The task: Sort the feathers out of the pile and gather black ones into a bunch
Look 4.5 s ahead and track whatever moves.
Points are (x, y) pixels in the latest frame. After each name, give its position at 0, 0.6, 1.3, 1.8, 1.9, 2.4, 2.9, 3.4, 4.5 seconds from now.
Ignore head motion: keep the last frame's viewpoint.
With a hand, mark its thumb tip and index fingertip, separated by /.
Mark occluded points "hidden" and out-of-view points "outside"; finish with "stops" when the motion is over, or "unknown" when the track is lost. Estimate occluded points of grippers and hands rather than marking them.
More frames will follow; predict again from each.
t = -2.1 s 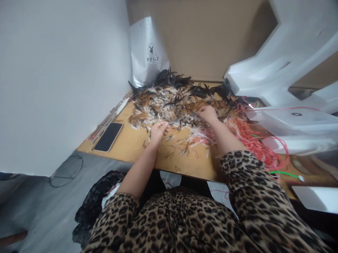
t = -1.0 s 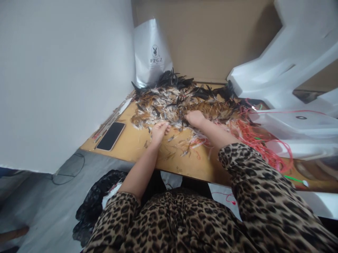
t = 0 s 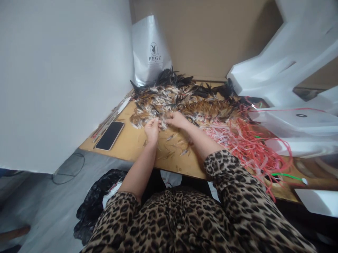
small bunch of feathers: (161, 121) (164, 121) (171, 123) stops
left hand: (158, 118)/(159, 119) (161, 119)/(161, 120) (171, 123)/(172, 125) (172, 125)/(172, 126) (170, 123)/(170, 125) (169, 123)/(169, 124) (171, 124)/(173, 125) (172, 125)/(172, 125) (173, 126)/(170, 124)
right hand: (167, 120)/(169, 121) (181, 126)/(179, 127) (174, 120)/(175, 121) (174, 123)/(174, 124) (176, 128)/(176, 129) (177, 126)/(178, 128) (171, 121)/(173, 123) (172, 122)/(174, 124) (172, 123)/(174, 126)

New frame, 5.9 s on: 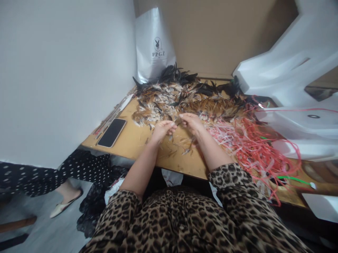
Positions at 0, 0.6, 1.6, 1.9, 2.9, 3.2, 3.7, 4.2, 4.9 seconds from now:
small bunch of feathers: (176, 123) (173, 122) (173, 120) (173, 121) (170, 120) (170, 120) (171, 120) stops
left hand: (174, 124)/(174, 124) (170, 121)/(170, 122) (172, 123)/(173, 122) (173, 123)/(174, 123) (170, 121)/(169, 121) (168, 119)/(167, 120) (168, 120)/(168, 120) (176, 125)/(174, 125) (173, 122)/(172, 122)
right hand: (179, 116)/(181, 119) (182, 123)/(180, 123) (174, 121)/(174, 121) (174, 121)/(174, 122) (176, 126)/(176, 127) (175, 134)/(171, 132) (180, 129)/(179, 130) (182, 125)/(181, 126) (176, 121)/(177, 122)

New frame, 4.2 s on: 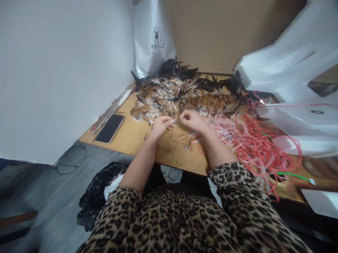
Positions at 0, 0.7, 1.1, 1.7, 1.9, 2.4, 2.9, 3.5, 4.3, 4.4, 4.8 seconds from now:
small bunch of feathers: (173, 119) (173, 116) (174, 117) (167, 117) (167, 117) (168, 115) (170, 115) (170, 114) (170, 115) (170, 115) (167, 116)
left hand: (175, 121)/(173, 121) (172, 117)/(171, 117) (173, 119)/(172, 119) (162, 112)/(162, 113) (163, 113)/(162, 113) (165, 114)/(164, 115) (170, 117)/(168, 117) (169, 116)/(168, 117) (172, 119)/(171, 119) (172, 119)/(172, 119) (166, 115)/(166, 116)
right hand: (182, 121)/(181, 121) (175, 116)/(176, 117) (175, 118)/(176, 118) (175, 128)/(173, 128) (174, 125)/(173, 126) (173, 116)/(174, 117) (174, 110)/(176, 112) (171, 112)/(172, 115) (169, 115)/(174, 117) (169, 115)/(174, 117) (171, 121)/(174, 122)

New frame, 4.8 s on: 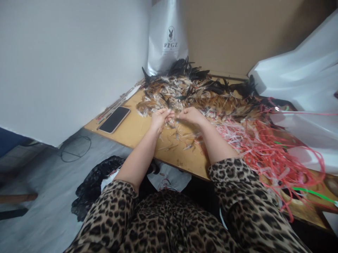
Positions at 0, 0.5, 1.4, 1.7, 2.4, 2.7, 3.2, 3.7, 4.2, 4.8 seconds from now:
left hand: (172, 110)/(172, 112) (171, 110)/(171, 112) (176, 116)/(175, 116) (175, 115)/(174, 115) (178, 116)/(177, 117) (179, 117)/(178, 118) (179, 115)/(177, 117) (166, 107)/(167, 107) (168, 108)/(168, 109) (174, 112)/(175, 113)

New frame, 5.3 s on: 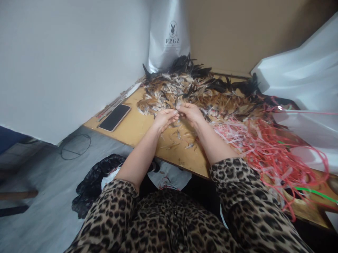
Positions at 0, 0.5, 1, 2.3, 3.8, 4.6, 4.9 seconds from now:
small bunch of feathers: (177, 109) (170, 107) (169, 107) (174, 106) stops
left hand: (178, 112)/(177, 113) (168, 105)/(168, 106) (168, 105)/(167, 106) (175, 109)/(174, 111) stops
right hand: (176, 107)/(180, 109) (175, 117)/(175, 119) (179, 114)/(178, 115) (174, 110)/(177, 112) (177, 109)/(181, 111) stops

